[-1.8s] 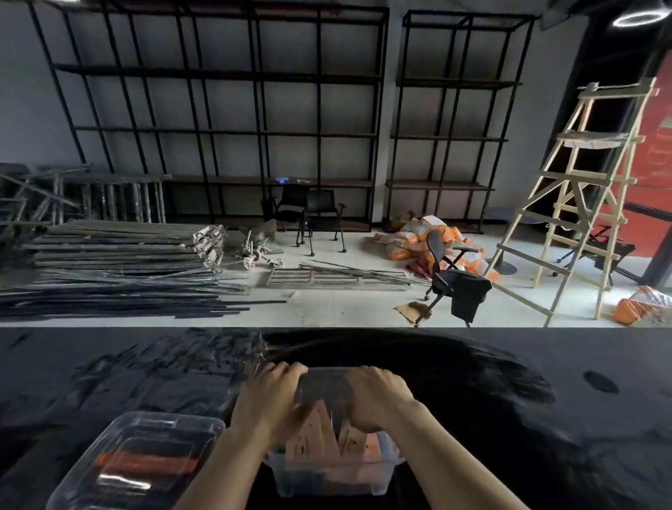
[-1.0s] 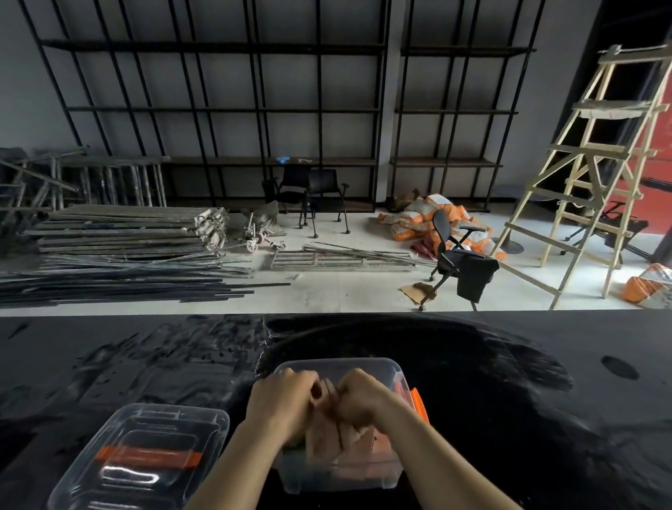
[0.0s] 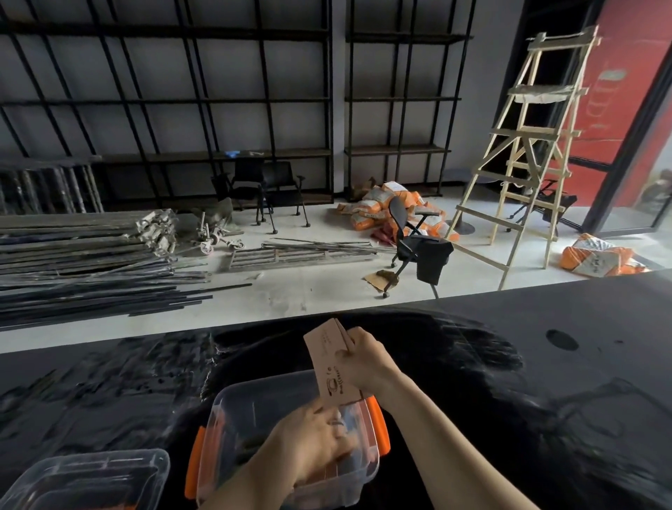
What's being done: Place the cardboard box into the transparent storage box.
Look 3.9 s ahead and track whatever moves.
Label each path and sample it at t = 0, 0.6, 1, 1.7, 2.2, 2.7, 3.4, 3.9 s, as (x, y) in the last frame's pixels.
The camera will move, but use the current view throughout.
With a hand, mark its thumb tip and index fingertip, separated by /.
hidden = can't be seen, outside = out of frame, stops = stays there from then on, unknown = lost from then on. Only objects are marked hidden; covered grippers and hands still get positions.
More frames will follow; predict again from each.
flat brown cardboard box: (332, 363) (355, 311) (305, 363) (292, 349) (277, 342) (294, 340) (309, 375) (316, 425)
flat brown cardboard box: (326, 470) (282, 368) (266, 335) hidden hidden hidden hidden hidden
left hand: (317, 446)/(352, 431) (287, 355)/(284, 336) (240, 331)/(231, 333) (274, 332)/(268, 327) (249, 321)/(249, 315) (248, 316)/(254, 351) (307, 377)/(301, 372) (311, 413)/(312, 415)
right hand: (337, 351)/(339, 339) (365, 308)/(362, 297) (314, 341)/(302, 333) (296, 339)/(297, 345) (283, 362)/(290, 355) (290, 341)/(304, 334) (328, 353)/(332, 356) (349, 374)/(346, 369)

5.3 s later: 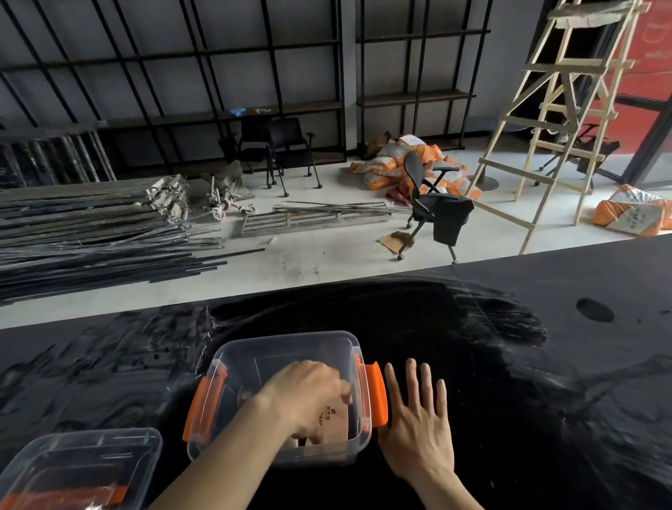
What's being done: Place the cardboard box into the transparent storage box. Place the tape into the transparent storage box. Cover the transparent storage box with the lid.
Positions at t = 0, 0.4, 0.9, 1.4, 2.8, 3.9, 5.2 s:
transparent storage box with orange latches: (284, 400) (284, 400) (284, 400) (284, 400) (274, 418) stops
clear lid with orange handle: (79, 475) (79, 475) (79, 475) (79, 475) (79, 475) (46, 437) (288, 385)
flat brown cardboard box: (332, 421) (334, 424) (326, 415) (315, 456) (308, 413) stops
dark shiny tape roll: (261, 424) (261, 424) (270, 404) (277, 387) (234, 390) (249, 365) (249, 365)
green bottle with white cap: (269, 451) (269, 451) (269, 451) (269, 451) (247, 442) (245, 434) (245, 434)
left hand: (319, 433)/(344, 393) (321, 425)/(337, 396) (309, 397)/(328, 381) (272, 384)/(284, 381) (214, 388)/(207, 347) outside (223, 391)/(197, 377)
right hand: (375, 402)/(395, 361) (375, 403)/(395, 361) (386, 386)/(390, 362) (299, 414)/(302, 426) (247, 397)/(237, 402) (92, 386)/(132, 379) (327, 375)/(375, 341)

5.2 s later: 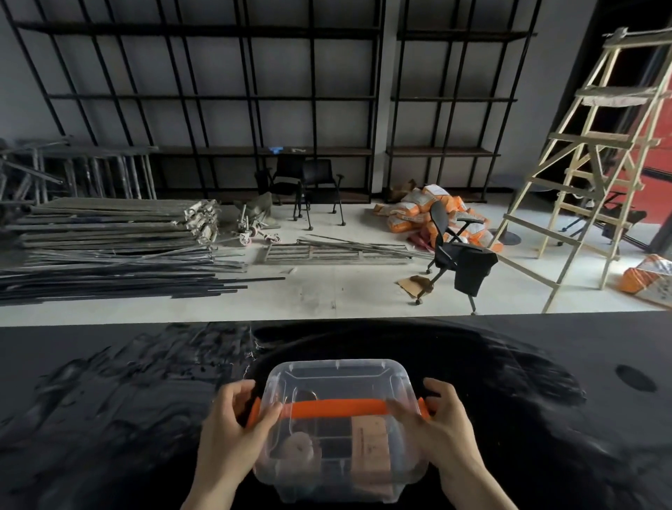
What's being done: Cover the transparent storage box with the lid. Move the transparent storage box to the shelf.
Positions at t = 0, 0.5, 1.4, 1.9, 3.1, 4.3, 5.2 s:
transparent storage box with orange latches: (339, 447) (341, 414) (342, 408) (345, 407) outside hidden hidden
clear lid with orange handle: (339, 412) (340, 383) (341, 377) (342, 376) outside hidden hidden
flat brown cardboard box: (371, 450) (371, 450) (371, 450) (371, 450) outside hidden hidden
dark shiny tape roll: (302, 406) (302, 406) (302, 406) (302, 406) outside hidden hidden
green bottle with white cap: (298, 461) (298, 461) (298, 461) (298, 461) outside hidden hidden
left hand: (283, 408)/(258, 392) (292, 371)/(271, 379) (284, 367)/(276, 351) (319, 368)/(277, 338) outside unknown
right hand: (382, 406)/(423, 380) (382, 371)/(414, 370) (382, 366)/(395, 364) (375, 369)/(407, 336) outside unknown

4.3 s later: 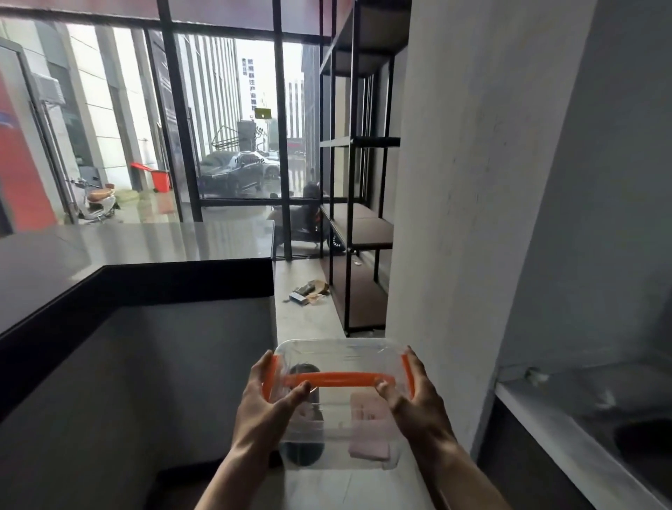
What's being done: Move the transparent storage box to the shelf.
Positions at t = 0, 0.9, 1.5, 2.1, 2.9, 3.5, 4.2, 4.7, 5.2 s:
transparent storage box with orange latches: (339, 415) (330, 264) (331, 231) (304, 209) (314, 194) (344, 194) (355, 215) (355, 220) (356, 220)
clear lid with orange handle: (339, 381) (330, 250) (330, 221) (303, 202) (314, 188) (346, 190) (358, 211) (358, 216) (358, 217)
flat brown cardboard box: (370, 424) (343, 270) (340, 233) (311, 211) (319, 195) (347, 196) (357, 217) stops
dark shiny tape roll: (303, 381) (313, 251) (319, 222) (295, 203) (308, 189) (344, 191) (358, 211) stops
green bottle with white cap: (304, 435) (314, 274) (320, 237) (297, 214) (308, 197) (340, 197) (352, 216) stops
left hand: (317, 384)/(273, 342) (319, 248)/(299, 238) (322, 218)/(306, 215) (297, 200)/(286, 199) (309, 188)/(302, 185) (343, 188)/(343, 186) (356, 212)/(359, 210) stops
right hand: (374, 375)/(405, 340) (348, 248)/(364, 238) (342, 219)/(351, 214) (312, 200)/(319, 196) (321, 188)/(328, 185) (351, 190)/(359, 188) (361, 211)/(369, 212) (361, 217)/(369, 219) (361, 218)/(369, 220)

